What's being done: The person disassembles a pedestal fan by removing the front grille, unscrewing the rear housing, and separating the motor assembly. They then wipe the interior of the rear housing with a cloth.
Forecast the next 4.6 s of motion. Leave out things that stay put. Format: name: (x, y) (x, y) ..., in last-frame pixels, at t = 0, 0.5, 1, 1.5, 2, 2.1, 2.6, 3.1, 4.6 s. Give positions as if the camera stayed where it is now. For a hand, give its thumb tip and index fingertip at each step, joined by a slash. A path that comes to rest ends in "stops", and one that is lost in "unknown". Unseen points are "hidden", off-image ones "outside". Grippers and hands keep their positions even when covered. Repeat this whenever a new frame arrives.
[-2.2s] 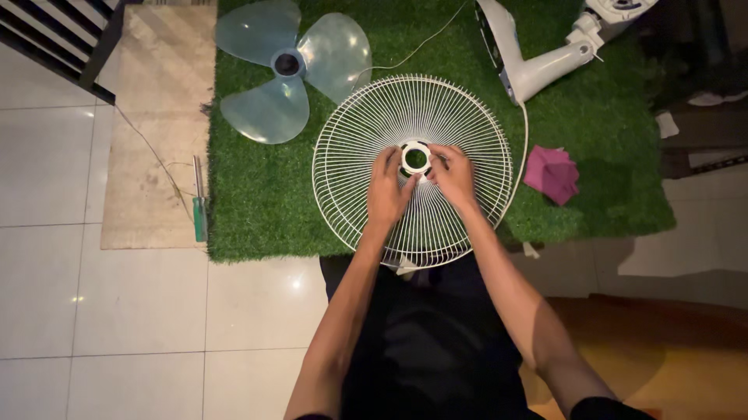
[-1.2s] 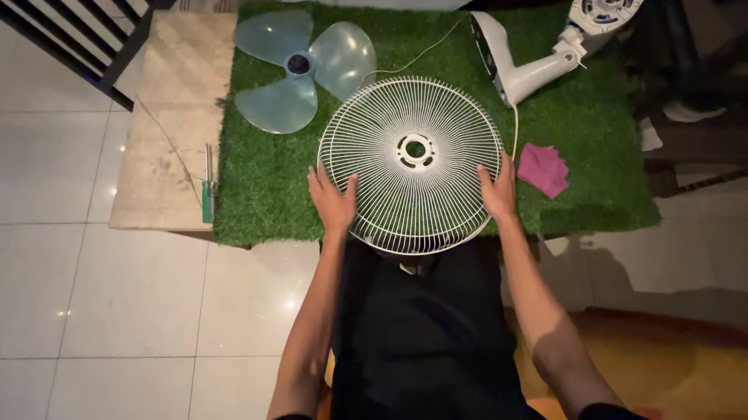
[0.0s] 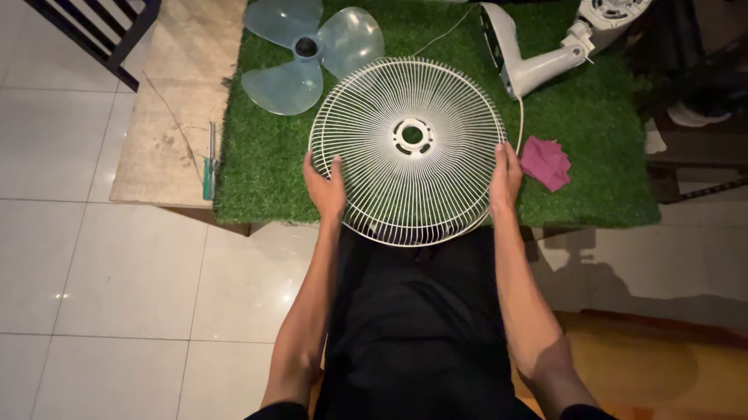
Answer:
white wire fan grille: (410, 146) (408, 139) (407, 132) (401, 123) (401, 131) (402, 131) (405, 138) (397, 121) (408, 109)
white fan body with motor: (572, 54) (572, 54) (572, 54) (572, 54) (572, 54) (572, 54) (572, 54) (554, 77) (602, 120)
left hand: (336, 159)/(308, 153) (310, 151)/(306, 151) (327, 145)/(313, 151) (298, 146)/(315, 152) (304, 171)/(324, 166) (304, 169)/(324, 165) (312, 168)/(331, 160) (323, 175)/(339, 166) (334, 170)/(351, 158)
right hand: (502, 147)/(504, 141) (504, 140)/(508, 135) (504, 129)/(505, 125) (498, 111)/(500, 109) (495, 105)/(499, 100) (497, 106)/(500, 100) (524, 123)/(525, 119) (531, 108)/(535, 112) (571, 163)/(585, 158)

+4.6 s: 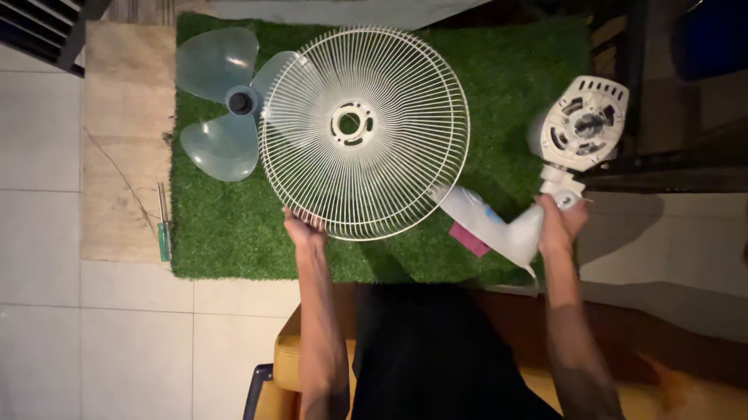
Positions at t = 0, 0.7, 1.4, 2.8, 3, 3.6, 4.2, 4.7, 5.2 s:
white wire fan grille: (361, 131) (412, 134) (418, 126) (393, 114) stops
white fan body with motor: (559, 201) (565, 308) (558, 341) (458, 247) (420, 237) (305, 228) (276, 205) (301, 214) (288, 232)
left hand: (284, 208)/(302, 191) (321, 179)/(344, 174) (328, 160)/(346, 164) (335, 140)/(339, 113) (274, 156)/(287, 124) (211, 223)/(238, 200) (203, 218)/(230, 200) (230, 214)/(237, 199) (208, 216)/(219, 202)
right hand: (541, 196)/(557, 189) (560, 298)/(584, 288) (550, 327)/(572, 325) (452, 238)/(472, 215) (418, 233)/(433, 197) (327, 232)/(318, 210) (305, 214)/(299, 195) (333, 214)/(325, 189) (330, 223)/(335, 186)

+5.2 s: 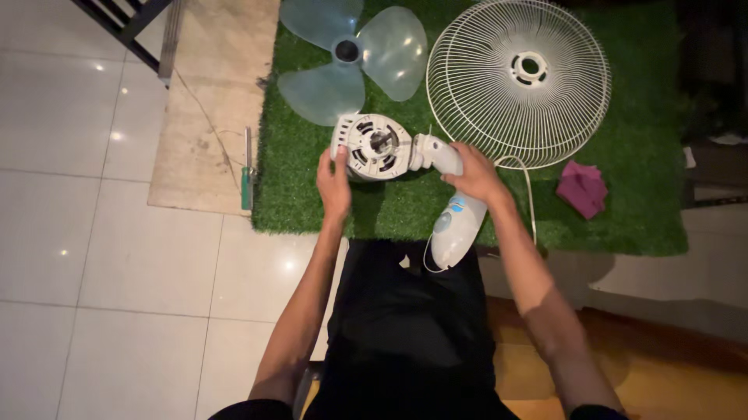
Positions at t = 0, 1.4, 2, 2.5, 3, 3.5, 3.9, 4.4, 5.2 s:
white fan body with motor: (438, 155) (436, 152) (426, 146) (426, 146) (426, 146) (426, 146) (436, 145) (427, 148) (417, 165)
green-handled screwdriver: (247, 173) (247, 173) (247, 173) (254, 165) (258, 140) (414, 88) (482, 82) (452, 107) (395, 124)
left hand: (339, 150)/(340, 145) (341, 145)/(334, 136) (306, 157)/(297, 147) (265, 194)/(251, 190) (261, 182)/(278, 195) (403, 139)/(396, 132) (385, 108)/(390, 92) (354, 121)/(362, 123) (344, 127)/(356, 128)
right hand: (443, 179)/(451, 142) (446, 178)/(442, 143) (426, 127)/(419, 98) (400, 137)/(389, 115) (403, 137)/(396, 109) (407, 123)/(401, 79) (497, 81)/(474, 74) (466, 96)/(468, 87) (402, 128)/(413, 106)

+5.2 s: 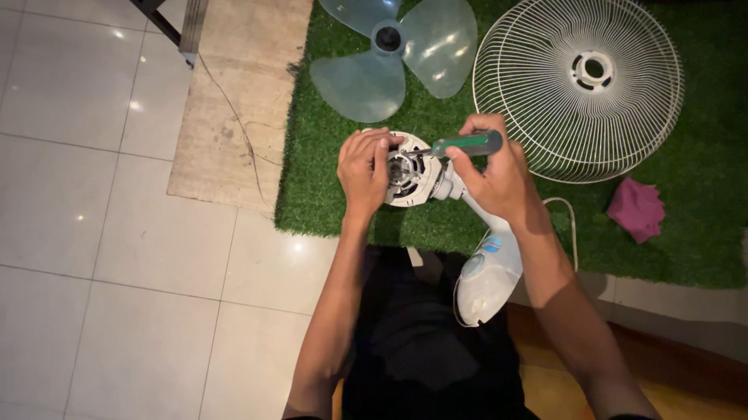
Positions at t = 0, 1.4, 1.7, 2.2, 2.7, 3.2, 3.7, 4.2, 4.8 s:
white fan body with motor: (458, 187) (460, 189) (459, 188) (460, 190) (466, 185) (468, 184) (477, 186) stops
green-handled screwdriver: (446, 148) (441, 148) (440, 148) (435, 144) (446, 157) (459, 148) (470, 132) (472, 149) (474, 163)
left hand: (384, 139)/(396, 141) (383, 141)/(397, 142) (383, 140)/(396, 142) (396, 146)/(402, 139) (399, 151)/(407, 126) (398, 150)/(408, 126) (420, 146)/(421, 129) (419, 152)/(425, 133) (423, 156)/(428, 145)
right hand: (451, 151)/(467, 129) (448, 159)/(462, 134) (446, 161)/(461, 135) (423, 150)/(436, 130) (469, 145)/(456, 166) (482, 149)/(490, 171) (494, 115)/(494, 115) (489, 163)/(485, 131) (494, 180)/(481, 152)

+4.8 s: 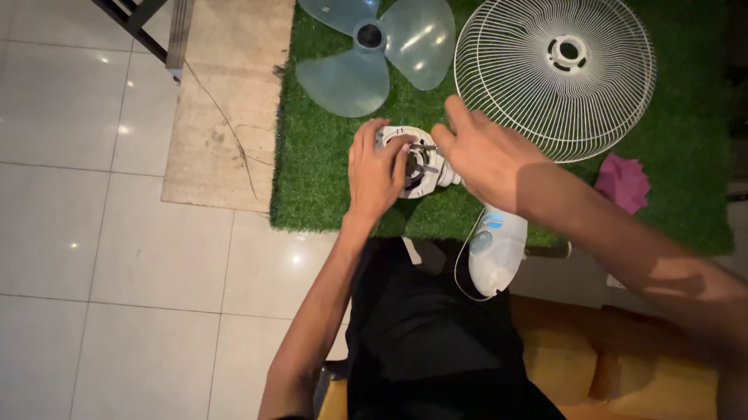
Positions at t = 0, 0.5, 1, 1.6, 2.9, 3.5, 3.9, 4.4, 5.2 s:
left hand: (404, 150)/(407, 139) (407, 154)/(410, 141) (400, 152)/(409, 136) (388, 163)/(407, 138) (388, 159)/(407, 135) (389, 158)/(406, 137) (389, 164)/(406, 138) stops
right hand: (471, 165)/(455, 139) (467, 150)/(461, 135) (466, 164)/(447, 144) (469, 162)/(452, 142) (451, 157)/(454, 140) (465, 159)/(447, 140) (467, 157)/(449, 139) (462, 159)/(450, 143) (449, 162)/(453, 152)

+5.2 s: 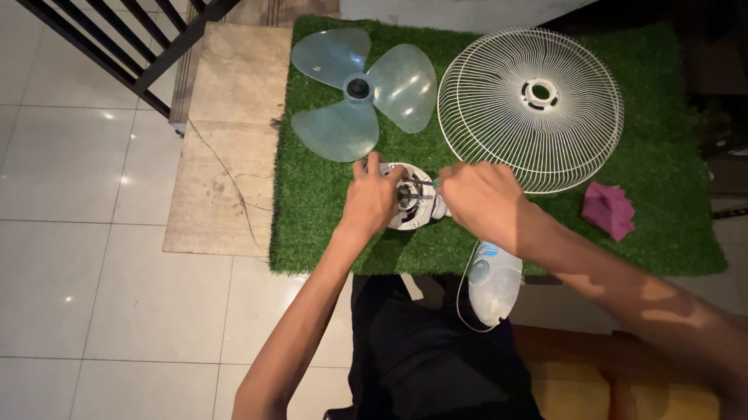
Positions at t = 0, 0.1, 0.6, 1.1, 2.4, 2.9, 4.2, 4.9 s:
green-handled screwdriver: (441, 182) (440, 182) (441, 182) (447, 196) (459, 237) (458, 257) (461, 259) (471, 187)
left hand: (390, 198)/(403, 174) (391, 196)/(403, 174) (391, 203)/(401, 163) (407, 212)/(400, 176) (408, 229)/(403, 190) (409, 240)/(403, 201) (409, 235)/(402, 196) (408, 212)/(390, 182)
right hand: (447, 193)/(450, 184) (457, 200)/(437, 182) (452, 195)/(447, 184) (447, 203)/(461, 196) (464, 255)/(476, 245) (466, 268)/(455, 258) (467, 281)/(460, 246) (500, 192)/(503, 183)

